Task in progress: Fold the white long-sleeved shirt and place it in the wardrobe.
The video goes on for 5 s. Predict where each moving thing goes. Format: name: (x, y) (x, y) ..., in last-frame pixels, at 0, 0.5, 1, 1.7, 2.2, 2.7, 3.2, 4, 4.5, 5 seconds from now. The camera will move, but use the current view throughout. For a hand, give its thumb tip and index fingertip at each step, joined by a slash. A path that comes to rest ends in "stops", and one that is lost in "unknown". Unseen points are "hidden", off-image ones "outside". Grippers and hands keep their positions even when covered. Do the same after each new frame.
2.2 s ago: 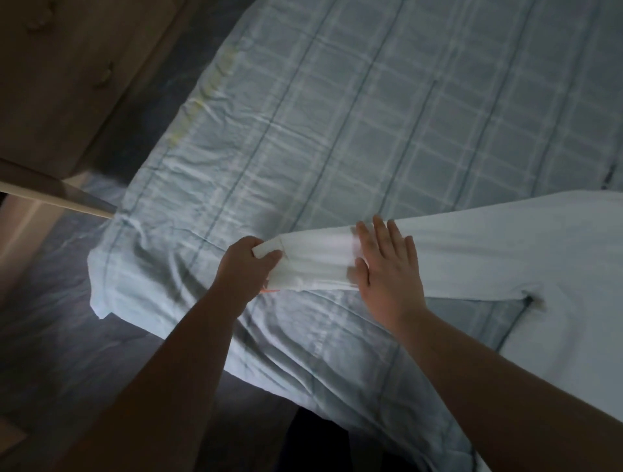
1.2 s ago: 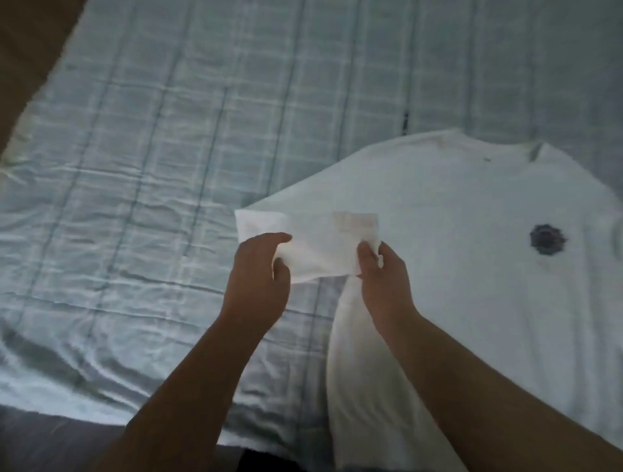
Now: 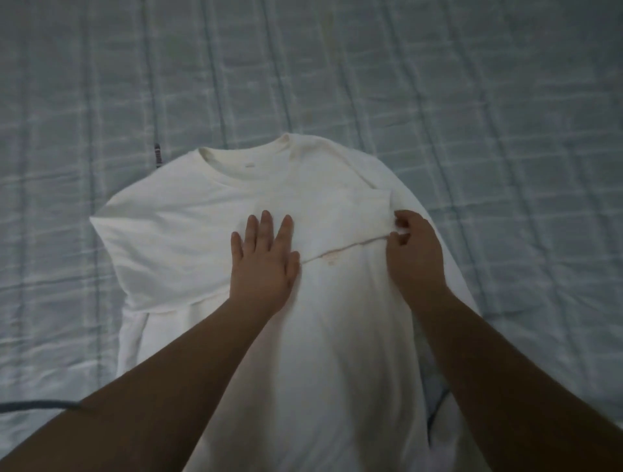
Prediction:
white long-sleeved shirt: (292, 302) (273, 309) (344, 307) (423, 251) (441, 243) (447, 246) (430, 257) (415, 269) (292, 286) (248, 286)
left hand: (292, 253)/(284, 219) (407, 351)/(413, 326) (570, 335)/(538, 333) (602, 251)/(610, 251) (579, 251)/(564, 218) (606, 269)/(596, 237) (594, 285)/(584, 247) (538, 242)/(527, 241) (261, 201)/(264, 199) (144, 227)/(136, 229)
right hand: (395, 234)/(397, 214) (458, 374)/(483, 361) (569, 321)/(581, 319) outside outside outside outside (609, 278)/(585, 263) (341, 240)/(339, 205) (268, 235)/(272, 202)

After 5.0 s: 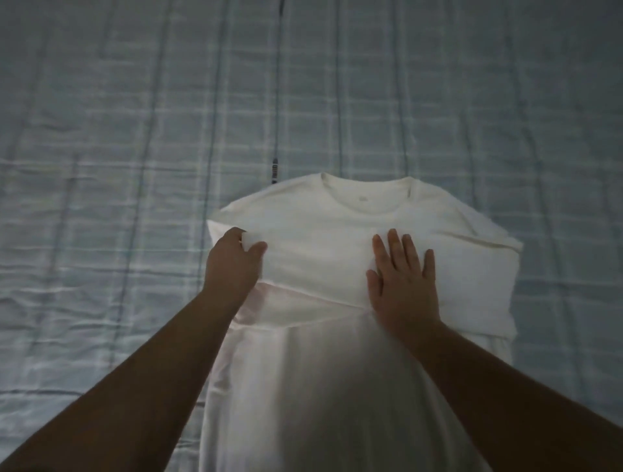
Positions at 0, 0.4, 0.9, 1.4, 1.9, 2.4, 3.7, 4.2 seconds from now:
white long-sleeved shirt: (350, 321) (346, 324) (356, 359) (367, 383) (375, 398) (382, 459) (370, 298) (370, 272)
left hand: (261, 242)/(249, 241) (247, 252)/(232, 235) (237, 351)/(215, 320) outside outside outside (237, 241)/(243, 238) (243, 198)/(247, 188)
right hand: (374, 274)/(381, 241) (361, 280)/(368, 248) (417, 382)/(427, 344) outside outside outside (500, 232)/(504, 237) (481, 189)/(483, 191)

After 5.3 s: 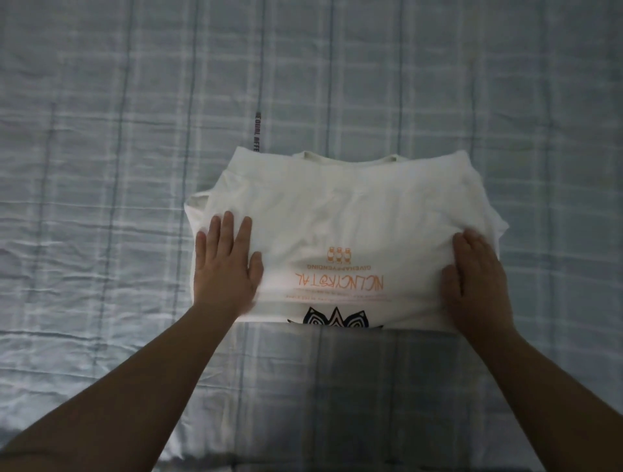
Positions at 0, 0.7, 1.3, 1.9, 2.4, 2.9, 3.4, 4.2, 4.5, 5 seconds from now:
white long-sleeved shirt: (346, 243) (367, 246) (381, 228) (383, 263) (266, 236) (245, 243) (258, 238) (268, 241) (263, 244) (265, 239)
left hand: (254, 254)/(242, 221) (383, 214)/(378, 183) (529, 231)/(494, 206) (445, 198)/(468, 184) (209, 190)/(233, 161) (170, 216)/(176, 185) (243, 278)/(241, 240) (254, 224)/(247, 189) (246, 231)/(239, 197) (239, 321)/(244, 263)
right hand: (452, 266)/(462, 238) (449, 285)/(462, 252) (473, 316)/(491, 308) (455, 325)/(467, 324) (231, 327)/(229, 308) (215, 329)/(200, 304) (278, 264)/(296, 229) (290, 218)/(300, 183) (295, 221)/(297, 190) (301, 323)/(302, 262)

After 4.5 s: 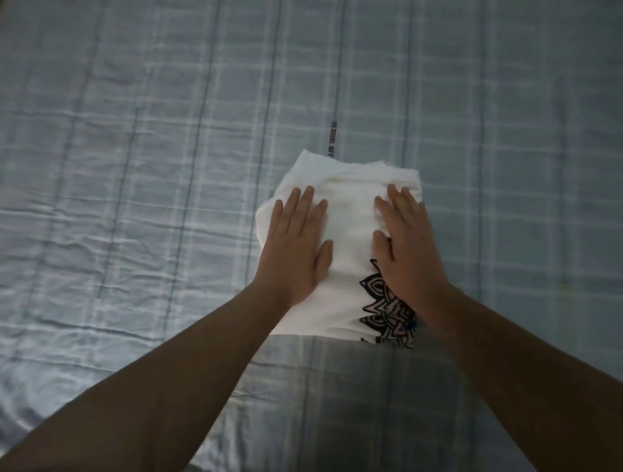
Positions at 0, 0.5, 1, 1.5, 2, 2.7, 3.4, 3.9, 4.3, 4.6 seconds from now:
white long-sleeved shirt: (343, 253) (340, 248) (335, 286) (331, 314) (344, 274) (341, 279) (343, 272) (342, 270) (345, 275) (344, 292)
left hand: (328, 239)/(321, 203) (307, 333)/(318, 271) (286, 370)/(306, 311) (285, 360)/(301, 339) (282, 218)/(270, 215) (308, 275)/(295, 237) (333, 269)/(325, 231) (330, 265)/(317, 225) (288, 263)/(263, 267) (291, 275)/(283, 290)
right hand: (379, 231)/(379, 200) (373, 340)/(378, 275) (403, 370)/(382, 319) (414, 388)/(380, 344) (430, 248)/(420, 251) (425, 245)/(437, 228) (358, 269)/(366, 236) (363, 267)/(370, 230) (395, 274)/(414, 275) (395, 278)/(398, 291)

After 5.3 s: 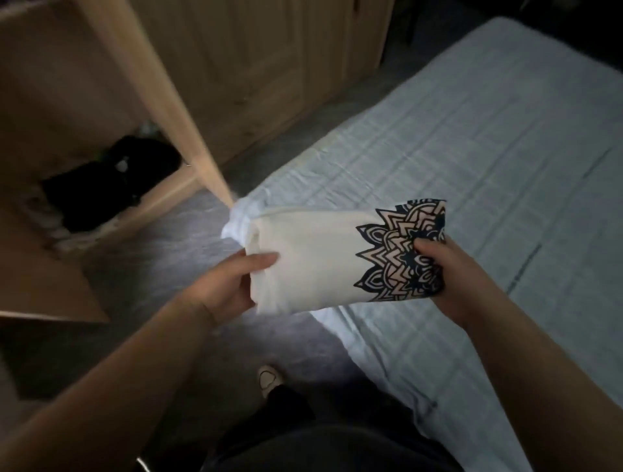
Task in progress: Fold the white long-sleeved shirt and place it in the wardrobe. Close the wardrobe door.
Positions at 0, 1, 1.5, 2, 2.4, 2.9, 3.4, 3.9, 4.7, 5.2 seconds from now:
white long-sleeved shirt: (348, 258) outside outside outside outside outside outside outside stops
wooden wardrobe door: (151, 88) (151, 88) (151, 88) (151, 88) (151, 88) (151, 88) (151, 88) (151, 88) outside outside
left hand: (285, 261)/(290, 247) outside outside outside outside outside outside outside outside outside
right hand: (412, 244)/(401, 230) outside outside outside outside outside outside outside outside outside

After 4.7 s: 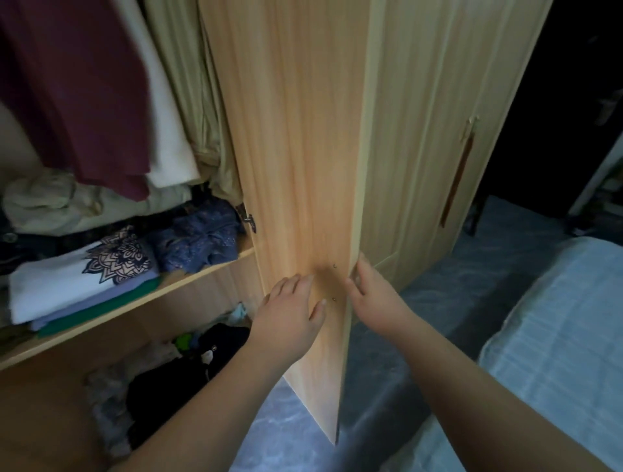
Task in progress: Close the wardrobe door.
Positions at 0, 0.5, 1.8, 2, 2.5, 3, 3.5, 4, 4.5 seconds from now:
wooden wardrobe door: (302, 175) (280, 201) (215, 171) (199, 191) (170, 301) stops
left hand: (323, 299)/(310, 275) (222, 340)/(211, 309) (70, 272)/(79, 258) (43, 363)/(40, 333) outside unknown
right hand: (346, 278)/(343, 263) (262, 339)/(266, 316) (111, 304)/(92, 267) (98, 339)/(90, 307) outside unknown

